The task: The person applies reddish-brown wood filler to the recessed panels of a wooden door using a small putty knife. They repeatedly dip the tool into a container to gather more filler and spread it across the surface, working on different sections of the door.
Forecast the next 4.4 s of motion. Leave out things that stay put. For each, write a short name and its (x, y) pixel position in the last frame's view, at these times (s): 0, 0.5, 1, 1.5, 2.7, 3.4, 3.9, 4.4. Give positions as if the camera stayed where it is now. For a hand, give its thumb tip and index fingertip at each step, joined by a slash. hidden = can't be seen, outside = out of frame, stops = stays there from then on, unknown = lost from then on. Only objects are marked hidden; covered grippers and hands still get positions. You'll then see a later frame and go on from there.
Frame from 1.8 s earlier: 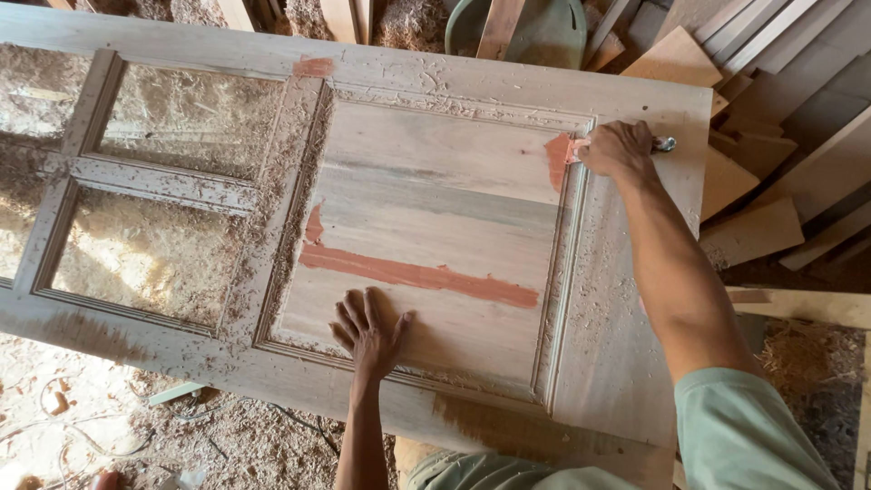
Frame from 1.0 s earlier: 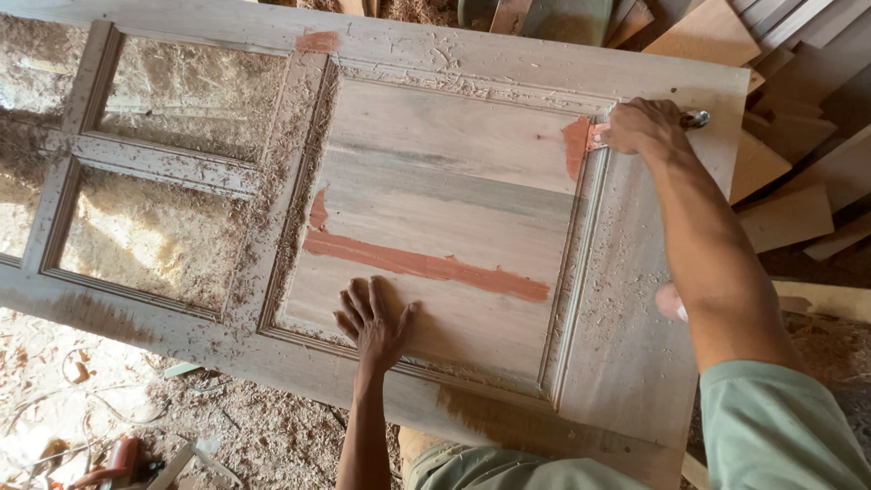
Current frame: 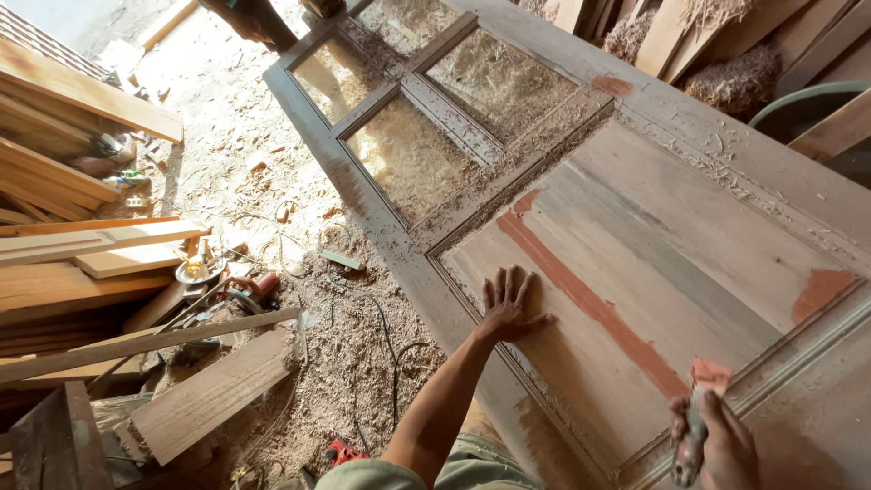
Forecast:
small putty knife: (698, 419) (720, 483) (722, 477) (652, 287) (582, 152) (602, 171) (605, 166) (627, 182)
left hand: (555, 322)/(530, 275) (550, 325)/(532, 279) (548, 318)/(533, 277) (484, 243)/(471, 227) (488, 239)/(473, 224) (489, 240)/(473, 223) (494, 243)/(478, 224) (497, 251)/(479, 229)
right hand: (710, 396)/(684, 396) (722, 468)/(719, 463) (724, 460)/(722, 463) (657, 270)/(641, 276) (581, 160)/(580, 159) (615, 179)/(607, 185) (605, 174)/(576, 176) (615, 188)/(601, 190)

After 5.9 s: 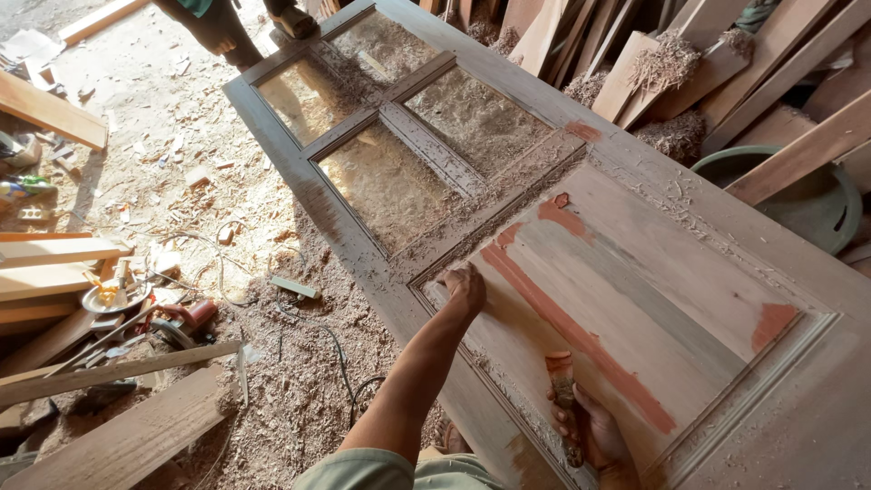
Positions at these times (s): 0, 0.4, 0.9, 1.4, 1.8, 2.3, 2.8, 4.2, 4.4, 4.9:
small putty knife: (565, 404) (568, 402) (571, 401) (615, 363) (603, 274) (609, 213) (597, 209) (601, 219) (636, 222) (600, 208)
left hand: (477, 290)/(466, 264) (472, 285)/(462, 275) (477, 283)/(472, 272) (493, 301)/(477, 274) (488, 303)/(475, 262) (496, 306)/(478, 263) (494, 300)/(476, 262) (487, 307)/(473, 269) stops
right hand: (580, 386)/(559, 383) (580, 382)/(557, 388) (583, 382)/(556, 392) (631, 347)/(610, 345) (600, 266)/(614, 252) (586, 211)/(593, 212) (582, 213)/(584, 217) (589, 220)/(577, 218) (613, 225)/(625, 231) (568, 223)/(584, 222)

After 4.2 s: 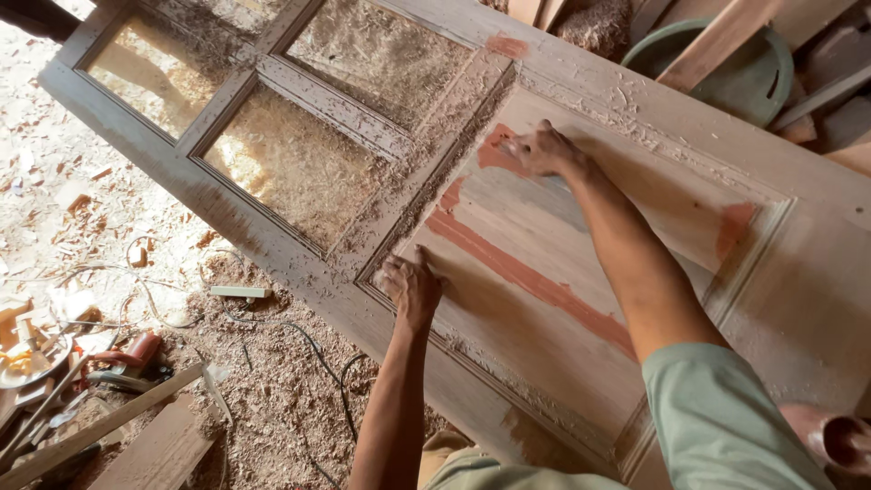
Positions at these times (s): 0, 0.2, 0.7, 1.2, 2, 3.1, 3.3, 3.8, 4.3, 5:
small putty knife: (533, 146) (571, 137) (528, 136) (536, 113) (632, 192) (565, 150) (588, 155) (672, 221) (544, 221) (573, 188)
left hand: (443, 280)/(416, 245) (441, 280)/(416, 246) (441, 277)/(413, 243) (444, 280)/(413, 246) (444, 273)/(417, 240) (441, 276)/(416, 241) (442, 277)/(416, 242) (439, 270)/(414, 238) (421, 312)/(399, 285) (401, 343)/(378, 346)
right hand: (521, 152)/(508, 151) (548, 148)/(562, 150) (499, 163)/(516, 157) (527, 130)/(532, 133) (609, 196)/(605, 199) (544, 162)/(549, 156) (561, 174)/(567, 171) (648, 224)/(640, 218) (532, 205)/(565, 190) (571, 200)/(555, 193)

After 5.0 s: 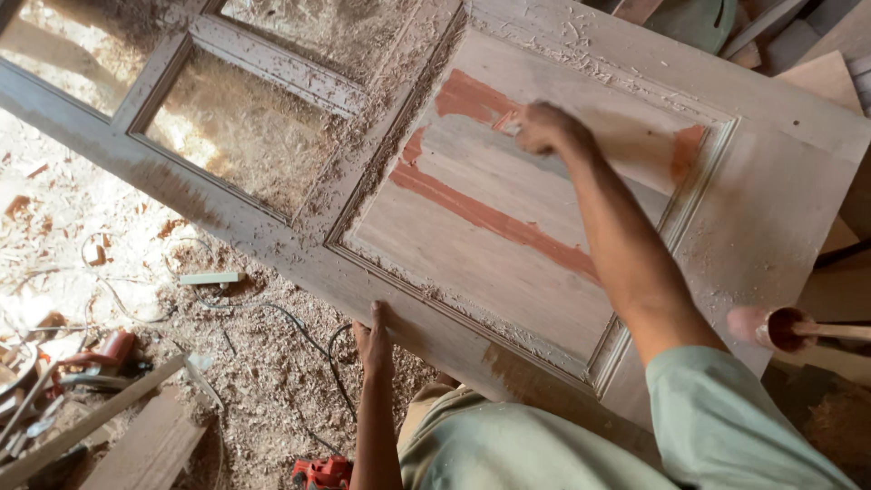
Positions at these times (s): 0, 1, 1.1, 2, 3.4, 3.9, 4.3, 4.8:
small putty knife: (531, 127) (621, 164) (626, 167) (610, 247) (676, 179) (667, 246) (593, 346) (652, 368)
left hand: (376, 300)/(356, 310) (372, 304)/(357, 316) (372, 307)/(367, 311) (373, 300)/(381, 305) (365, 306)/(365, 302) (372, 313)/(365, 307) (413, 337)/(417, 337) (451, 361)/(455, 353)
right hand: (530, 139)/(514, 135) (596, 175)/(615, 176) (610, 176)/(609, 178) (612, 237)/(603, 230) (652, 184)/(648, 186) (657, 240)/(651, 227) (602, 344)/(588, 320) (646, 381)/(635, 352)

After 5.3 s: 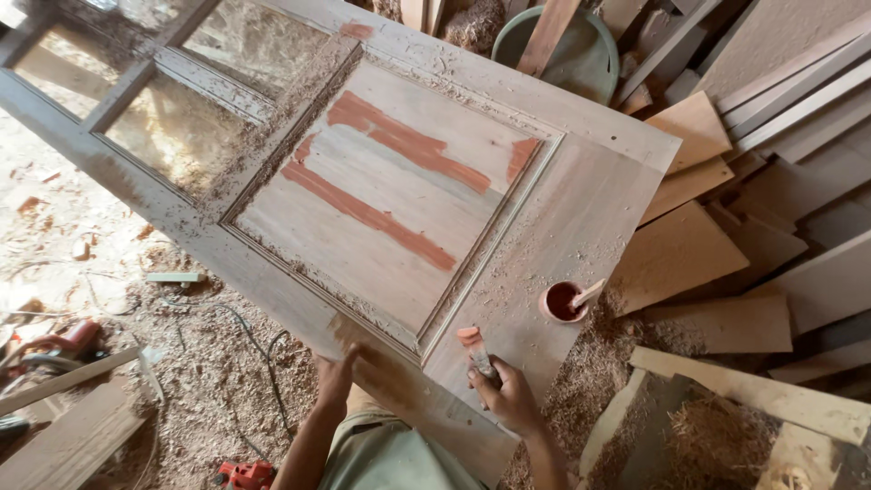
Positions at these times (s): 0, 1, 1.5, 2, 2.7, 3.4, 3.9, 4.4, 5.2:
small putty knife: (480, 362) (486, 351) (491, 352) (495, 356) (525, 350) (574, 285) (422, 359) (493, 252) (508, 164)
left hand: (355, 345)/(341, 345) (357, 343)/(362, 355) (364, 342)/(366, 352) (369, 345)/(370, 352) (369, 345)/(355, 349) (318, 324)/(313, 339) (285, 300)/(295, 308) (283, 291)/(292, 296) (278, 286)/(285, 293)
right hand: (470, 373)/(471, 377) (479, 355)/(487, 362) (484, 358)/(491, 364) (487, 363)/(494, 371) (517, 360)/(514, 340) (546, 155)/(542, 126) (411, 350)/(414, 356) (487, 234)/(485, 237) (495, 170)/(494, 168)

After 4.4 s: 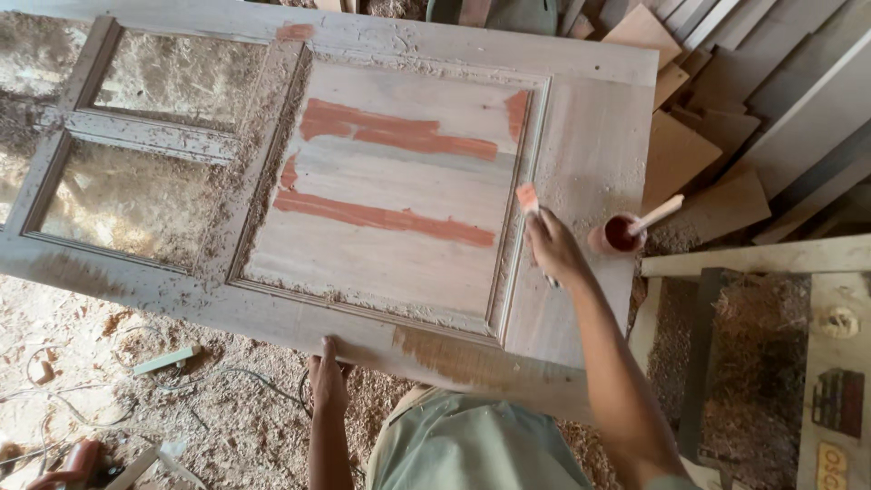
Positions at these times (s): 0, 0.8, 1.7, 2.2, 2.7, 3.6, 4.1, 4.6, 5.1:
small putty knife: (539, 231) (514, 142) (543, 148) (507, 99) (493, 89) (518, 97) (438, 235) (456, 375) (459, 388)
left hand: (323, 336)/(327, 337) (317, 332)/(319, 337) (315, 332)/(320, 331) (314, 328)/(313, 332) (312, 326)/(310, 330) (300, 332)/(304, 342) (305, 332)/(313, 336) (319, 344)/(335, 344) (333, 351)/(345, 358)
right hand: (530, 215)/(524, 219) (504, 150)/(500, 150) (538, 151)/(516, 155) (501, 106)/(493, 108) (484, 96)/(487, 101) (509, 115)/(518, 109) (428, 216)/(428, 229) (454, 370)/(448, 377) (461, 397)/(447, 386)

